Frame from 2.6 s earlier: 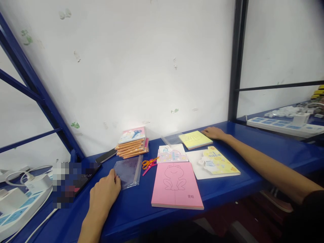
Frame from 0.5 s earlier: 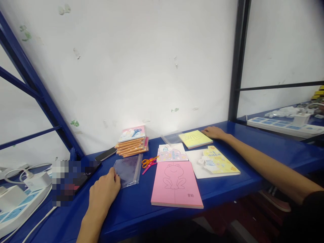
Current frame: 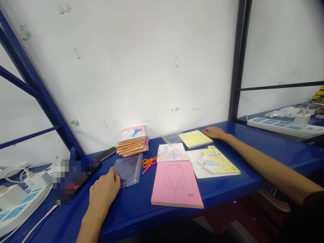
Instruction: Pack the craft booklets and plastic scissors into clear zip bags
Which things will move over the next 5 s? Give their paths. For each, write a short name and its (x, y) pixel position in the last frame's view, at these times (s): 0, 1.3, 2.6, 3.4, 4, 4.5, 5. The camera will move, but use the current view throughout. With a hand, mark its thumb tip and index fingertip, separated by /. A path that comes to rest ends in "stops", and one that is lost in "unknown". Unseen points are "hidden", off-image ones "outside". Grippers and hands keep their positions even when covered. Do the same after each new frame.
pink craft paper stack with frog drawing: (176, 183) (176, 183) (176, 183) (177, 177) (174, 173) (178, 179) (184, 188)
yellow rabbit cover sleeve: (214, 161) (214, 161) (214, 161) (214, 161) (214, 161) (224, 185) (224, 195)
left hand: (115, 174)/(115, 179) (116, 174)/(114, 179) (173, 208)/(166, 176) (183, 195)/(186, 193) (178, 186)/(182, 186) (187, 190)/(189, 188) (202, 207)/(206, 201)
right hand: (201, 131)/(204, 136) (201, 131)/(205, 136) (201, 131)/(204, 136) (200, 131)/(205, 136) (201, 136)/(201, 144) (199, 153)/(198, 163) (188, 165)/(190, 171)

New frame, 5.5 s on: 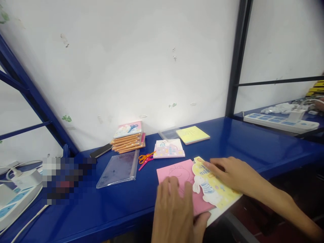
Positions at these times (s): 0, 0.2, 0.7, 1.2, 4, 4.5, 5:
pink craft paper stack with frog drawing: (181, 186) (181, 185) (187, 189) (179, 165) hidden (107, 158) (110, 157)
yellow rabbit cover sleeve: (216, 188) (214, 188) (202, 183) (192, 166) hidden (120, 160) (121, 159)
clear zip bag: (119, 169) (119, 169) (119, 169) (119, 169) (140, 170) (155, 193) (150, 193)
left hand: (202, 210)/(187, 186) (198, 208)/(168, 175) (191, 212)/(177, 174) (170, 169)/(150, 155) unknown
right hand: (204, 160)/(217, 176) (208, 165)/(222, 178) (200, 171)/(217, 184) (196, 160)/(201, 151) (154, 142)/(149, 142) (152, 149)/(149, 154) (151, 151)/(143, 150)

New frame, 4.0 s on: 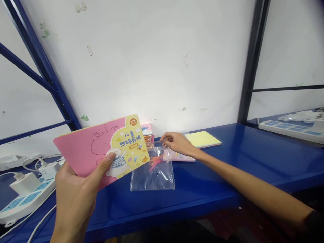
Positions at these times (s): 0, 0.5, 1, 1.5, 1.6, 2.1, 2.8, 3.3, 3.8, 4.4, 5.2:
pink craft paper stack with frog drawing: hidden (125, 155) (127, 154) (128, 153) (128, 153) (129, 155) (131, 157) (131, 158) (127, 156) (134, 155) (134, 163)
yellow rabbit cover sleeve: hidden (138, 158) (139, 156) (141, 155) (141, 154) (139, 159) (140, 163) (139, 163) (136, 159) (145, 158) (144, 168)
clear zip bag: (153, 169) (169, 192) (165, 192) (162, 197) (161, 197) (164, 194) (166, 191) (166, 190) (163, 195) (160, 203) (167, 197)
right hand: (166, 143)/(161, 143) (164, 150)/(161, 155) (163, 153)/(155, 151) (158, 154)/(153, 150) (158, 155)/(155, 156) (159, 155)/(160, 159) (162, 158)/(164, 161) (162, 157)/(163, 160) (161, 158)/(160, 161) (158, 162)/(157, 167) (158, 156)/(155, 160)

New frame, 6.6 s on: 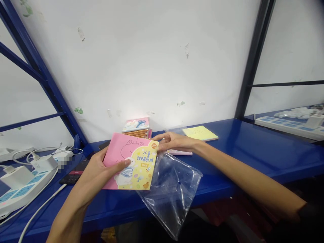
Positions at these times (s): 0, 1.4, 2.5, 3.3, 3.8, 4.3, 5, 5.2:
pink craft paper stack with frog drawing: (129, 161) (134, 165) (138, 126) (145, 162) (132, 162) (133, 163) (131, 165) (131, 164)
yellow rabbit cover sleeve: (139, 167) (144, 173) (143, 139) (146, 173) (133, 173) stops
clear zip bag: (171, 190) (175, 180) (160, 162) (145, 166) (133, 165) (133, 165) (131, 168) (131, 167)
orange plastic scissors: (151, 154) (151, 154) (151, 154) hidden hidden (158, 120) (126, 133) (127, 131)
left hand: (131, 162)/(128, 151) (137, 166)/(133, 152) (113, 144)/(126, 134) (136, 148)/(133, 143) (126, 146)/(121, 143) (125, 146)/(122, 144) (126, 152)/(122, 143) (127, 153)/(122, 143)
right hand: (158, 151)/(148, 145) (159, 152)/(149, 141) (159, 137)/(152, 134) (154, 142)/(148, 143) (157, 152)/(155, 151) (159, 130)/(155, 126) (123, 144)/(123, 141) (124, 142)/(123, 133)

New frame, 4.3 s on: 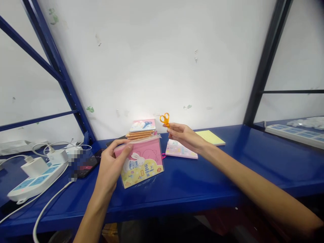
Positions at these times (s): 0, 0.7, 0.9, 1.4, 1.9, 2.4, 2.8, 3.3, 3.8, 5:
pink craft paper stack with frog drawing: (141, 161) (139, 164) (139, 163) (139, 163) (140, 163) (139, 163) (141, 165) (161, 191) stops
yellow rabbit cover sleeve: (141, 171) (140, 172) (140, 172) (140, 172) (140, 172) (140, 172) (143, 175) (163, 201) stops
clear zip bag: (142, 163) (139, 166) (140, 166) (140, 166) (140, 166) (140, 166) (142, 167) (162, 193) stops
orange plastic scissors: (166, 122) (135, 133) (136, 131) (136, 142) (139, 146) (142, 174) (145, 176) (163, 202) stops
left hand: (135, 145)/(131, 143) (135, 151)/(132, 142) (137, 152)/(132, 142) (135, 148)/(132, 142) (132, 147)/(131, 142) (131, 148)/(131, 143) (133, 153)/(130, 144) (148, 174)/(147, 173) (148, 174)/(154, 172) (149, 175)/(156, 176)
right hand: (167, 132)/(163, 128) (133, 142)/(133, 140) (135, 141)/(134, 132) (134, 136)/(145, 146) (137, 140)/(146, 149) (138, 148)/(148, 158) (144, 145)/(142, 133) (162, 164)/(159, 167) (169, 168)/(159, 171) (174, 163)/(164, 170)

